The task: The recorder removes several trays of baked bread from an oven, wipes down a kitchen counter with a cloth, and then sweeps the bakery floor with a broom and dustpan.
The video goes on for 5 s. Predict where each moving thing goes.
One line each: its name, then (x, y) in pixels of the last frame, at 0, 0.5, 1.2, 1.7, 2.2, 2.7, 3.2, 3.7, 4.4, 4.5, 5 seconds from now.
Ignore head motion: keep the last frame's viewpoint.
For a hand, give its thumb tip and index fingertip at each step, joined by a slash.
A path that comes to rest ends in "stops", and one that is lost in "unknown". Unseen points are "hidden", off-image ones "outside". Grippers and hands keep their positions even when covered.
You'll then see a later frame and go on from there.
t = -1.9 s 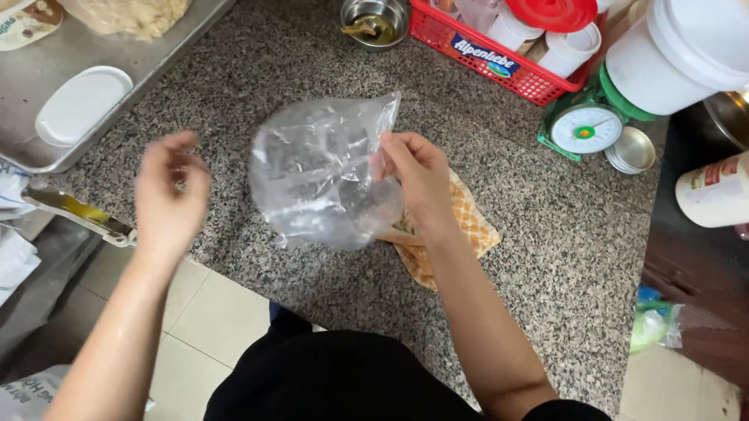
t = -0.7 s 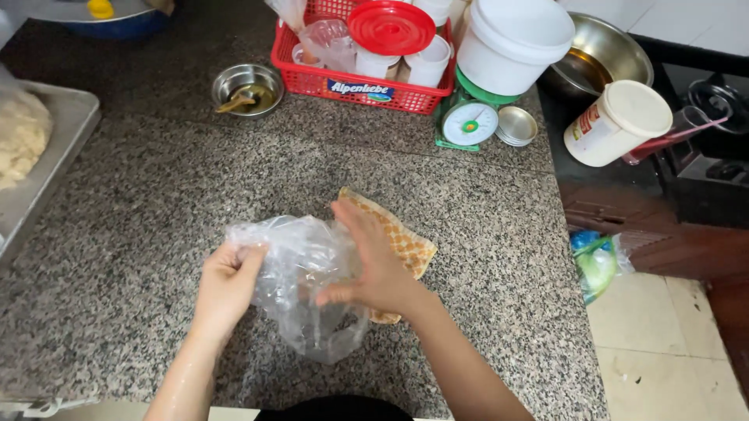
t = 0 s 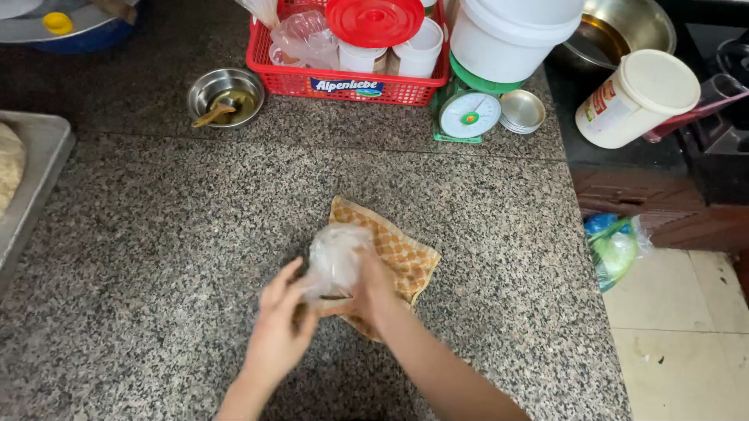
clear plastic bag: (337, 262) (371, 139) (360, 67) (357, 67) (368, 77) stops
orange checkered cloth: (386, 263) (378, 265) (378, 282) (379, 283) (372, 272) (366, 279) (420, 303) (556, 212) (431, 325) (446, 313) (447, 298)
left hand: (310, 306)/(315, 276) (337, 293)/(343, 251) (344, 290)/(344, 275) (342, 289)/(338, 272) (339, 281)/(340, 263) (337, 304)/(320, 269) (398, 305)/(396, 280) unknown
right hand: (351, 251)/(344, 248) (375, 155)/(380, 139) (351, 93)/(357, 66) (343, 93)/(356, 73) (380, 249)/(398, 228) (398, 273)/(400, 263) (472, 237)/(463, 207) (719, 227)/outside (517, 349)/(516, 336) (520, 319)/(529, 294) (505, 364)/(509, 352)

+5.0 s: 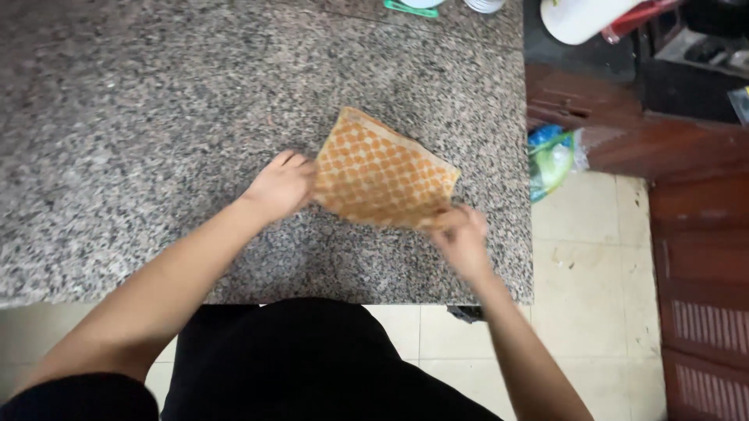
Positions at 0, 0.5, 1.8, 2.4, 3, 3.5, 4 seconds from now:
orange checkered cloth: (383, 173) (364, 197) (216, 227) (25, 245) (370, 154) (63, 127) (280, 65)
left hand: (307, 192)/(315, 183) (318, 158)/(332, 153) outside outside (12, 237)/outside (7, 236)/outside (6, 236)/outside
right hand: (432, 234)/(437, 224) (416, 167)/(409, 166) (210, 236)/(229, 213) outside (357, 148)/(378, 145) (60, 137)/(52, 132) (243, 55)/(262, 64)

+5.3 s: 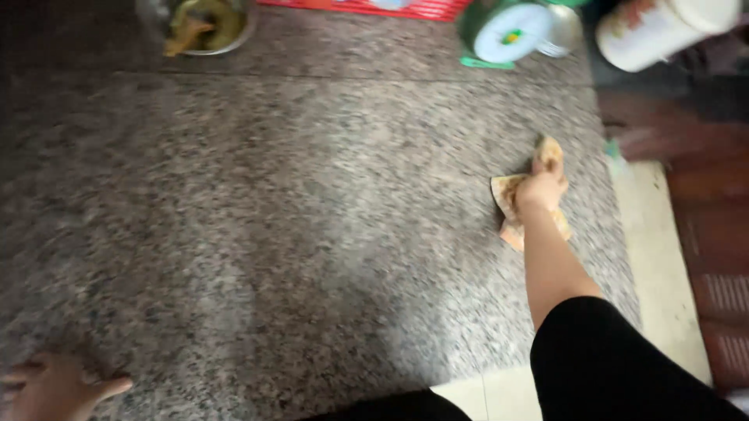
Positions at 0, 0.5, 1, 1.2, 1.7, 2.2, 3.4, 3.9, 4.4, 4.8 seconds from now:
orange checkered cloth: (532, 199) (457, 363) (717, 319) outside (524, 258) outside (685, 230) (690, 195) (619, 307) (707, 284)
left hand: (117, 375)/(23, 364) (251, 299)/(212, 258) (361, 296)/(339, 251) (387, 291)/(357, 244) (454, 220)/(428, 175) (419, 243)/(381, 190) (412, 248)/(390, 190) (410, 244)/(387, 185) (410, 249)/(387, 189) (411, 242)/(389, 183)
right hand: (530, 174)/(531, 151) (367, 361)/(365, 336) (653, 294)/(660, 277) (703, 300)/(707, 278) (436, 258)/(432, 247) (698, 275)/(713, 260) (601, 261)/(601, 248) (607, 210)/(600, 201) (536, 303)/(529, 286) (664, 267)/(680, 252)

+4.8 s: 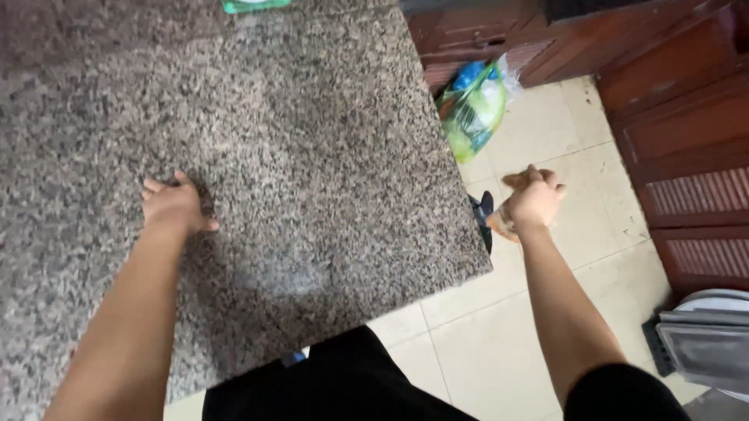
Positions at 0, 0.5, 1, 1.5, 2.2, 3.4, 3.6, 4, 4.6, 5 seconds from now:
orange checkered cloth: (521, 205) (408, 174) (377, 6) outside (262, 34) hidden hidden hidden hidden hidden
left hand: (218, 227)/(175, 169) (217, 233)/(172, 176) (215, 231)/(174, 177) (213, 234)/(174, 181) outside outside outside outside outside outside
right hand: (512, 193)/(525, 173) (417, 198)/(415, 181) (416, 46)/(399, 28) (329, 20)/(325, 1) (245, 292)/(232, 287) outside outside outside outside unknown

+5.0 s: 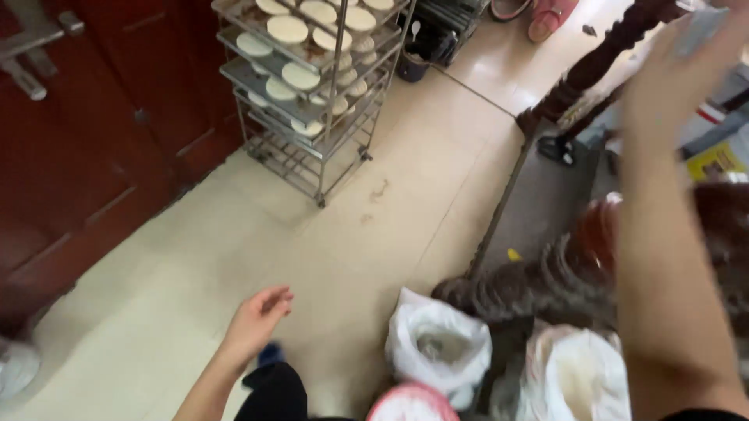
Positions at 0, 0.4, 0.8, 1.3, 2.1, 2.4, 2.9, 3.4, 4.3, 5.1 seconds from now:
left hand: (285, 307)/(289, 293) (322, 183)/(325, 181) (406, 122)/(407, 122) (455, 70)/(454, 72) (510, 10)/(508, 13) outside outside outside outside outside
right hand: (552, 129)/(547, 117) outside (546, 1)/outside (499, 30)/(490, 34) (560, 8)/(554, 16) outside outside outside outside outside

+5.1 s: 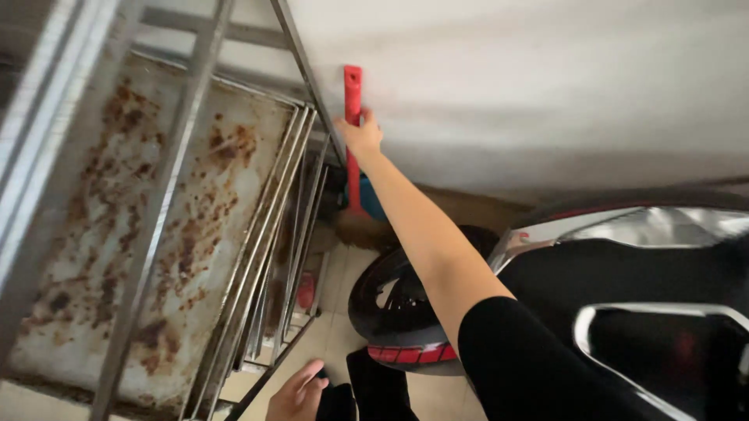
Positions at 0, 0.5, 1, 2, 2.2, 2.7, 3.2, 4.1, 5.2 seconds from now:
red-handled broom: (355, 175) (324, 220) (399, 195) (376, 237) (359, 292) outside outside outside outside
blue plastic dustpan: (371, 196) (371, 196) (371, 196) (350, 237) (326, 282) outside outside outside outside
left hand: (316, 381)/(314, 365) (328, 232)/(315, 213) (362, 213)/(364, 205) (348, 263)/(348, 254) (338, 301)/(332, 294) outside outside outside outside
right hand: (338, 120)/(362, 111) (343, 213)/(332, 187) (418, 203)/(423, 205) (388, 272)/(394, 268) (377, 309)/(381, 298) outside outside outside outside

